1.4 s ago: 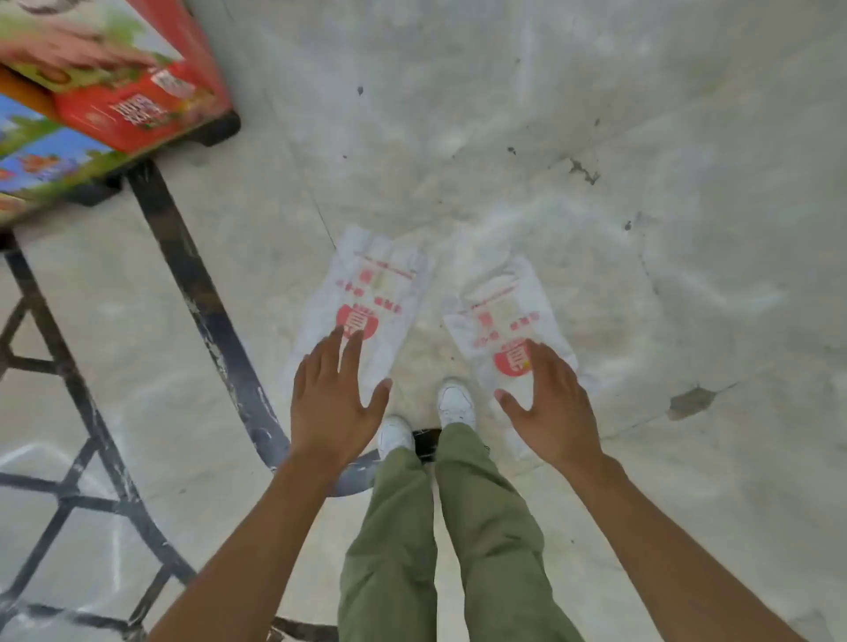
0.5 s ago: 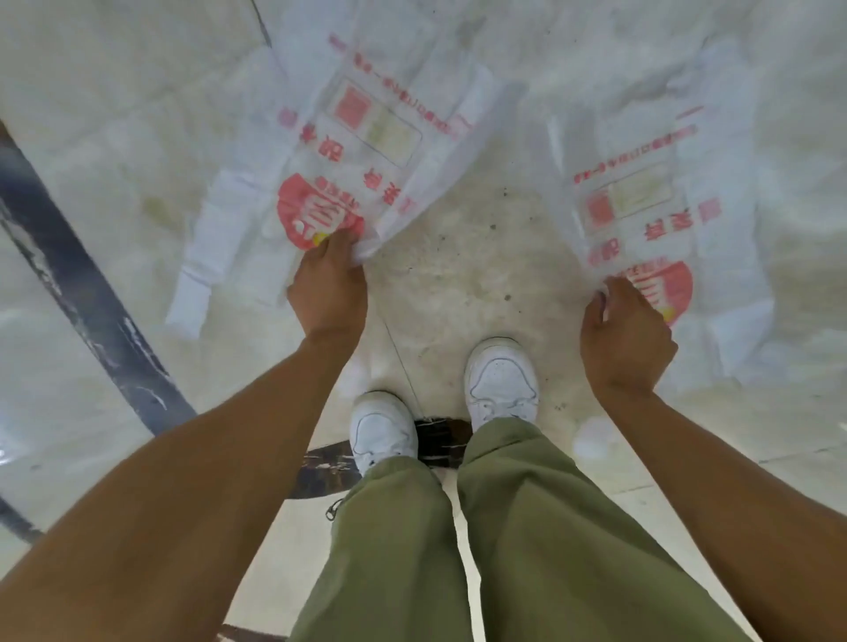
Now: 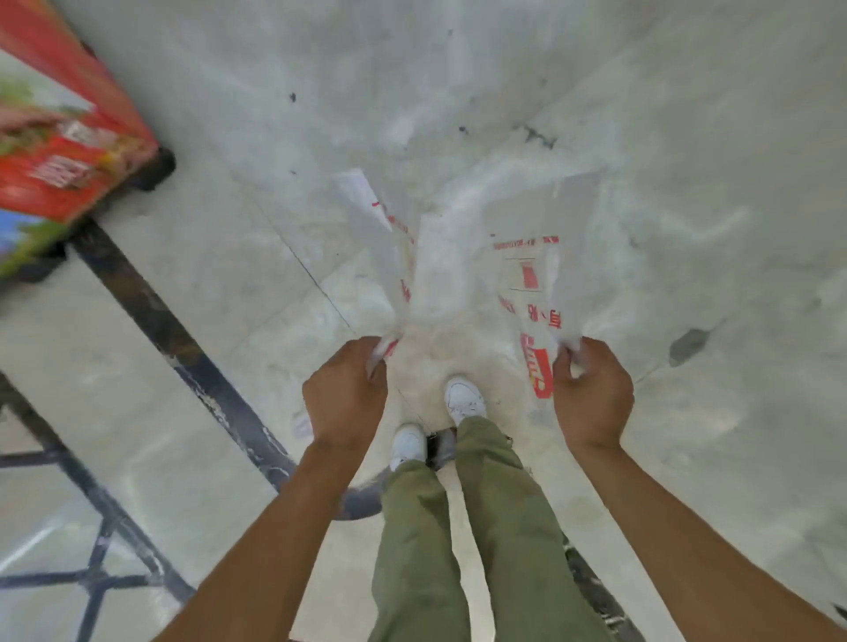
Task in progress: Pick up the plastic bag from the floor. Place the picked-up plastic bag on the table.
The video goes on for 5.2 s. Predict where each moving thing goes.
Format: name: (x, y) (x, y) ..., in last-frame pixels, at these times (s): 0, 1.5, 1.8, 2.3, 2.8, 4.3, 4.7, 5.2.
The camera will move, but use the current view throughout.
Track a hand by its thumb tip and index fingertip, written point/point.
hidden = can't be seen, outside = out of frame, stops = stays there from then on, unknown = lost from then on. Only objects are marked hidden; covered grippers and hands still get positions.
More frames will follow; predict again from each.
white plastic bag with red logo: (384, 271) hidden hidden hidden hidden outside outside outside

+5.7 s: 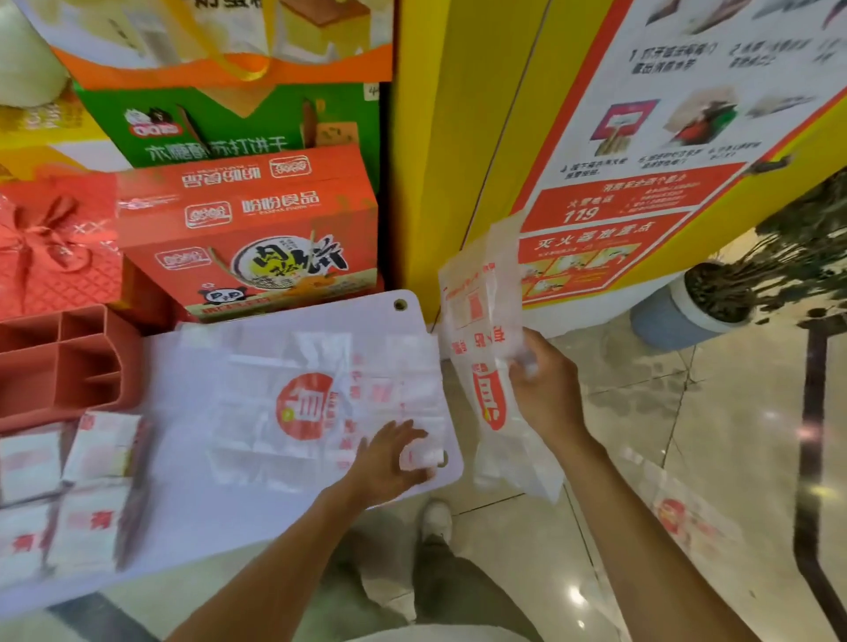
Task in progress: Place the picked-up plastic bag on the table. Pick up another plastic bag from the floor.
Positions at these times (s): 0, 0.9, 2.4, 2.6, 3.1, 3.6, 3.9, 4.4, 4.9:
white plastic bag with red logo: (490, 357) (181, 393) (720, 595) stops
left hand: (435, 465)/(426, 431) (214, 450)/(193, 405) (590, 492)/(610, 434) (748, 562)/(769, 504) outside outside (796, 564)/(812, 561) (644, 542)/(663, 536) (670, 515)/(674, 519)
right hand: (512, 363)/(505, 335) (303, 439)/(257, 418) (726, 637)/(783, 632) outside outside outside (797, 609)/(806, 638) (645, 544)/(652, 579) (659, 576)/(661, 579)

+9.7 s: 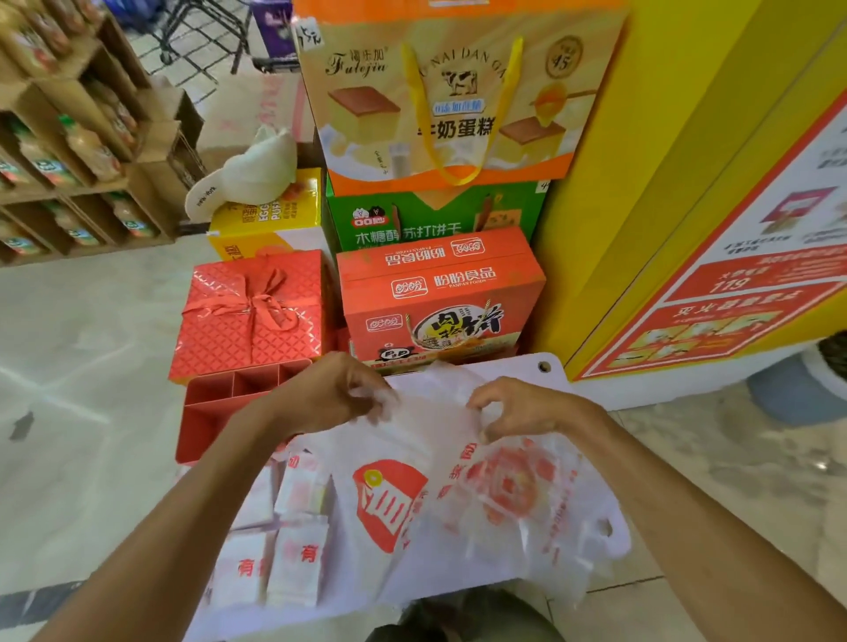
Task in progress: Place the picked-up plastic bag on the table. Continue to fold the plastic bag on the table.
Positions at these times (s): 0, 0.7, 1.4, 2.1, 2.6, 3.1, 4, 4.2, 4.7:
white plastic bag with red logo: (404, 477) (499, 412) (499, 462) (483, 470) (486, 498) (493, 535) (497, 523) (494, 518) (501, 522)
left hand: (372, 403)/(396, 406) (411, 365)/(412, 364) (399, 506)/(417, 484) (448, 506)/(435, 470) (458, 545)/(457, 502) (461, 605)/(458, 539) (400, 513)/(405, 521) (379, 502)/(387, 489) (475, 553)/(475, 508)
right hand: (479, 439)/(472, 430) (605, 418)/(600, 411) (532, 553)/(538, 526) (522, 506)/(533, 461) (531, 546)/(538, 491) (540, 617)/(544, 554) (595, 542)/(598, 561) (603, 545)/(611, 553) (535, 565)/(536, 521)

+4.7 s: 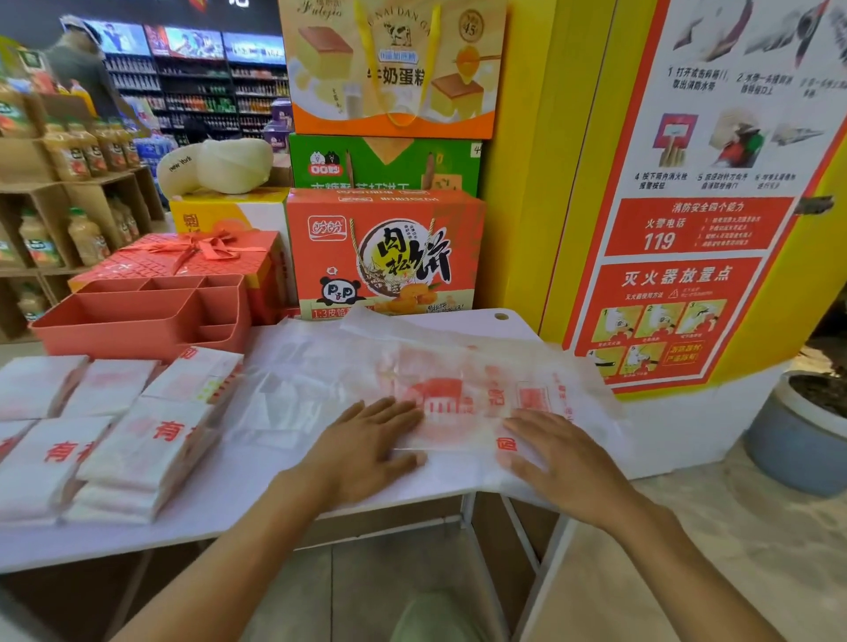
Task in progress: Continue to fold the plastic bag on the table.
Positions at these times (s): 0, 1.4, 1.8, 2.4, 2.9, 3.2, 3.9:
white plastic bag with red logo: (457, 421) (463, 410) (459, 414) (458, 394) (455, 384) (452, 388) (436, 392)
left hand: (420, 449)/(421, 405) (428, 406)/(428, 392) (412, 430)/(413, 382) (391, 382)/(388, 387) (426, 385)/(430, 361) (395, 391)/(392, 362) (342, 391)/(357, 373)
right hand: (504, 453)/(502, 417) (512, 411)/(502, 392) (519, 441)/(521, 395) (549, 405)/(531, 385) (497, 383)/(490, 368) (515, 395)/(513, 368) (452, 401)/(453, 369)

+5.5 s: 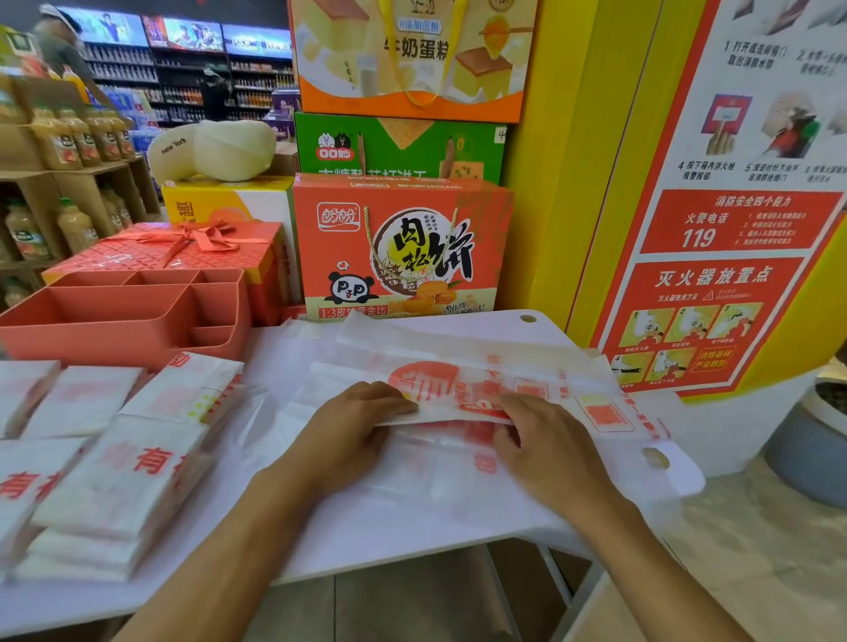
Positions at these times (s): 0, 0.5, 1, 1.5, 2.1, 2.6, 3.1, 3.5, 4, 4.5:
white plastic bag with red logo: (463, 404) (469, 345) (449, 428) (452, 425) (452, 401) (447, 405) (441, 401) stops
left hand: (382, 428)/(413, 406) (406, 360)/(412, 348) (426, 521)/(441, 502) (415, 513)/(452, 483) (430, 471)/(440, 450) (426, 447)/(432, 424) (417, 443)/(407, 452) (422, 439)/(418, 384) (403, 437)/(421, 408) (403, 429)/(418, 416)
right hand: (491, 423)/(488, 395) (552, 338)/(546, 329) (472, 394)/(448, 367) (487, 450)/(455, 425) (471, 468)/(453, 436) (471, 451)/(474, 459) (465, 457)/(488, 467) (467, 455)/(469, 417) (472, 425)/(454, 396) (470, 439)/(455, 416)

